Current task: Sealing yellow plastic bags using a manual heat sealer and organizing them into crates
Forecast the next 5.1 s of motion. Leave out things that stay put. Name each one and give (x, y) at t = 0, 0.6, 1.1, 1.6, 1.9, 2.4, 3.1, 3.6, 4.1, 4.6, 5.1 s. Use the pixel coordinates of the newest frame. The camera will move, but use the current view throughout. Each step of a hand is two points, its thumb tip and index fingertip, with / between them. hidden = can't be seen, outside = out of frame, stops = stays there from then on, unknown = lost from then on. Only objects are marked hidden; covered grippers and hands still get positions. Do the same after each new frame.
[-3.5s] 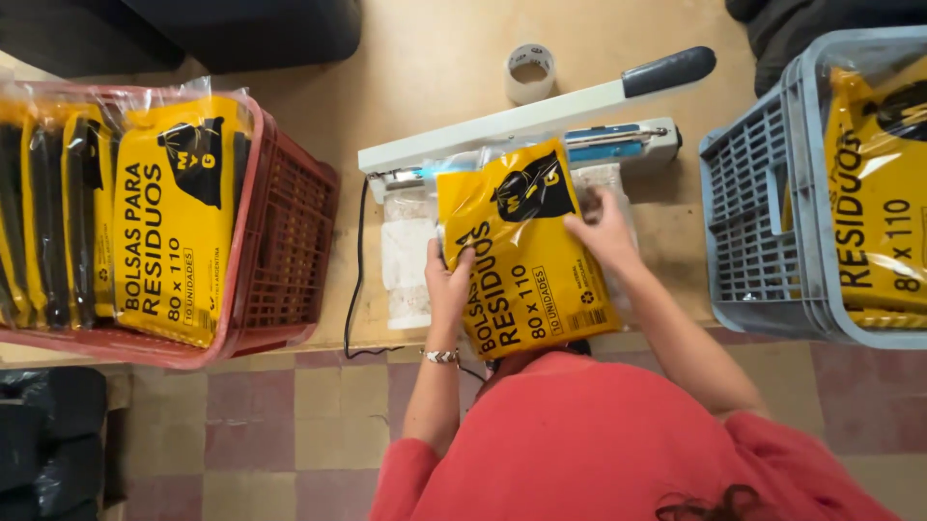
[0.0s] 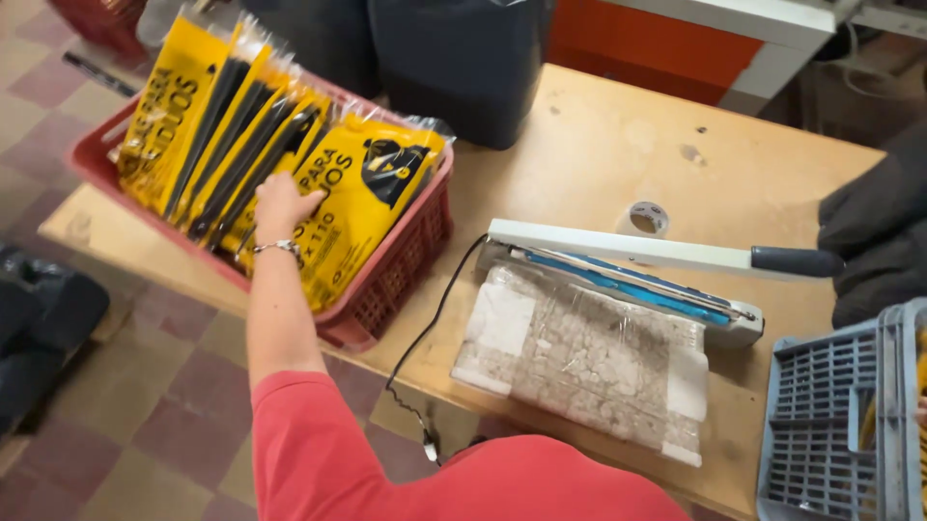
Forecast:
yellow pack of garbage bags: (355, 203) (341, 170) (579, 219) (600, 350) (593, 372) (596, 354) stops
left hand: (321, 193)/(291, 185) (301, 152)/(281, 140) (463, 245)/(434, 215) (557, 312)/(549, 301) (551, 291)/(542, 295) (539, 260)/(528, 268) (537, 258)/(527, 265) (538, 263)/(533, 258) (633, 323)/(595, 280) (644, 318)/(592, 273) (655, 326)/(590, 279)

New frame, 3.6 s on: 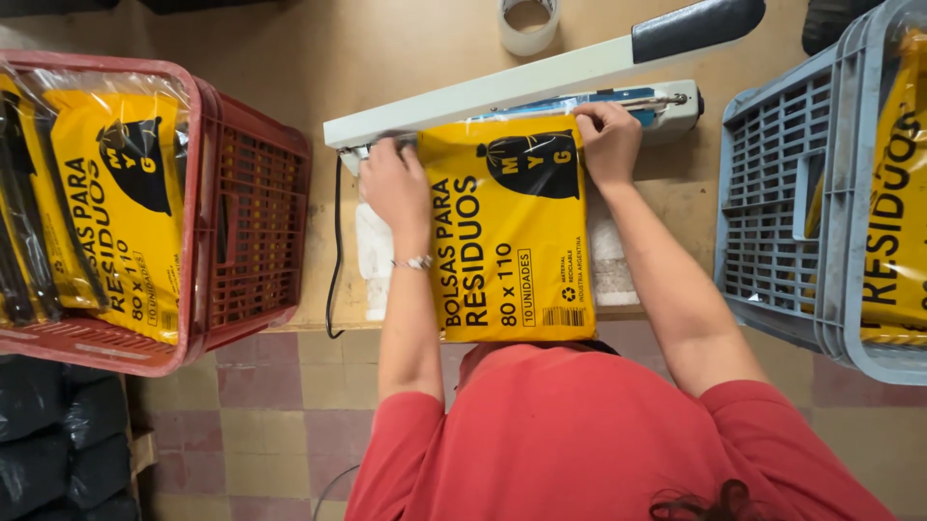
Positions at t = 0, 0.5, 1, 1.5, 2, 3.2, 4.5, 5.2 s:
white heat sealer lever with black handle: (542, 78) (542, 78) (542, 78) (542, 78) (522, 89) (515, 115) (514, 117) (515, 107)
left hand: (411, 152)/(401, 150) (535, 187)/(478, 147) (545, 176)/(470, 141) (560, 181)/(471, 150) (560, 180)/(464, 149) (453, 204)/(417, 195) (447, 188)/(429, 193) (460, 187)/(428, 189)
right hand: (580, 116)/(572, 113) (580, 117)/(572, 114) (579, 117)/(572, 115) (576, 114)/(570, 112) (530, 47)/(528, 62) (512, 93)/(539, 96) (513, 91)/(541, 100) (513, 86)/(539, 92)

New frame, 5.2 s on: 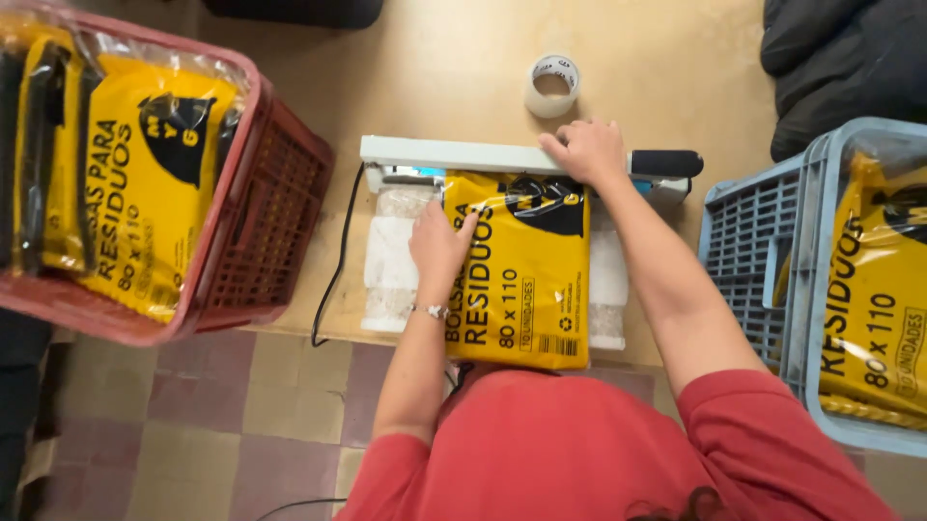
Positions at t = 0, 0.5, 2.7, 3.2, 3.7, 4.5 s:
yellow pack of garbage bags: (152, 185) (152, 185) (140, 185) outside (437, 254) (487, 292)
white heat sealer lever with black handle: (532, 158) (561, 140) (545, 144) stops
left hand: (478, 215)/(446, 213) (464, 223)/(449, 225) (236, 176)/(173, 139) outside (480, 301)/(470, 254) (431, 242)/(417, 232)
right hand: (538, 138)/(557, 148) (584, 140)/(580, 135) unknown

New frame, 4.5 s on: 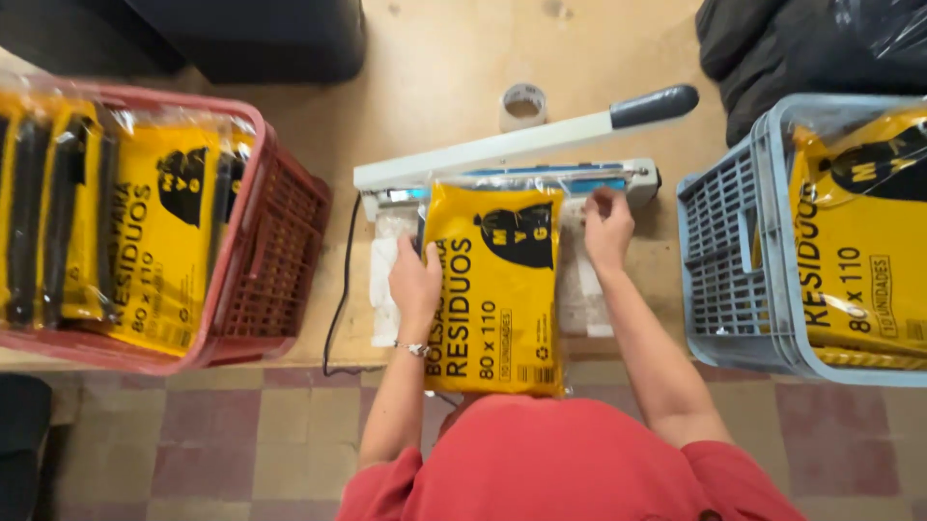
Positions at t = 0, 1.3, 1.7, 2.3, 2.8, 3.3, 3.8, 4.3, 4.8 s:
yellow pack of garbage bags: (492, 287) (489, 261) (496, 259) (498, 260) (500, 265) (499, 267) (496, 274) (495, 264) (495, 265)
white heat sealer lever with black handle: (526, 140) (526, 140) (526, 140) (526, 140) (523, 130) (513, 157) (510, 165) stops
left hand: (435, 245)/(421, 239) (415, 194)/(400, 191) (424, 191)/(412, 194) (417, 184)/(406, 190) (413, 190)/(407, 191) (410, 193)/(407, 194) (412, 189)/(405, 192) (451, 232)/(418, 232) (446, 226)/(426, 232)
right hand: (584, 203)/(588, 193) (537, 187)/(559, 162) (552, 183)/(566, 176) (561, 176)/(555, 166) (528, 101)/(528, 110) (514, 129)/(531, 148) (509, 136)/(524, 153) (512, 139)/(524, 155) (519, 140)/(524, 156)

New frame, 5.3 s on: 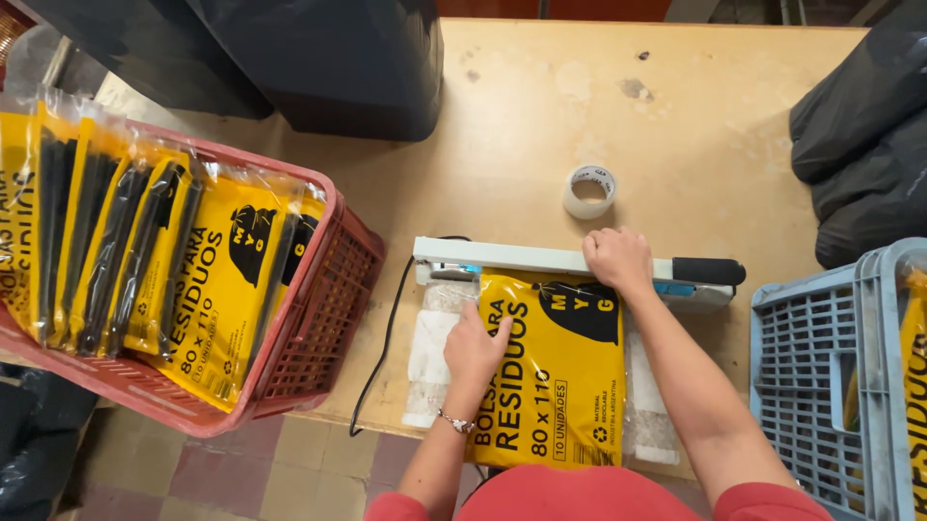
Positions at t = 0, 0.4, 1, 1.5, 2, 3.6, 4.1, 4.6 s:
white heat sealer lever with black handle: (577, 262) (577, 262) (577, 262) (587, 255) (605, 255) stops
left hand: (510, 317)/(479, 316) (509, 317)/(480, 318) (514, 316)/(482, 317) (510, 322)/(482, 320) (501, 383)/(490, 385) (402, 407)/(406, 413) (250, 343)/(235, 339) (285, 267)/(259, 245)
right hand: (588, 238)/(590, 249) (589, 238)/(590, 250) (589, 236)/(593, 247) (594, 227)/(594, 227) (607, 388)/(627, 357) unknown

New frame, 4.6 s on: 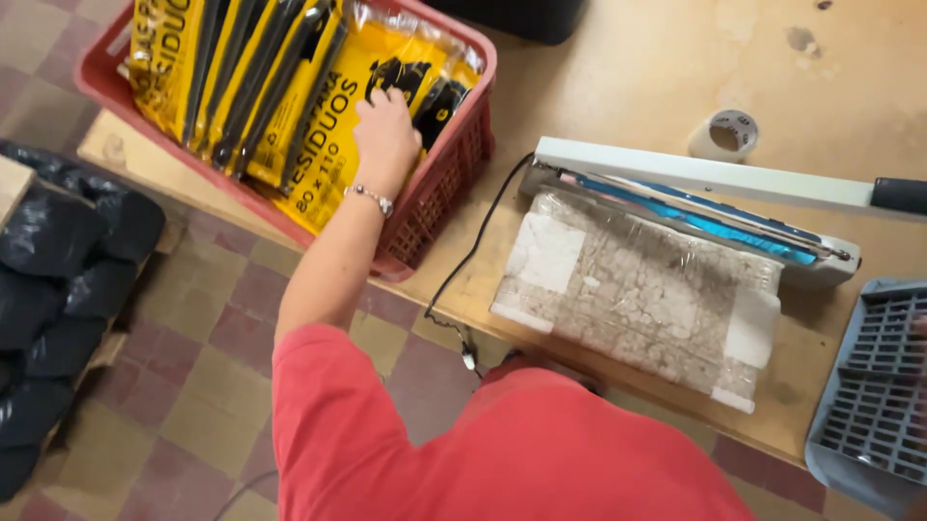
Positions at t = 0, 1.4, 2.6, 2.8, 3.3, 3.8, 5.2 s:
yellow pack of garbage bags: (355, 127) (633, 307) (628, 298) (629, 294) (635, 292) stops
left hand: (408, 128)/(392, 97) (626, 268)/(610, 230) (571, 201)/(569, 209) (575, 194)/(571, 201) (583, 189)/(573, 201) (583, 188)/(569, 197) (681, 252)/(628, 203)

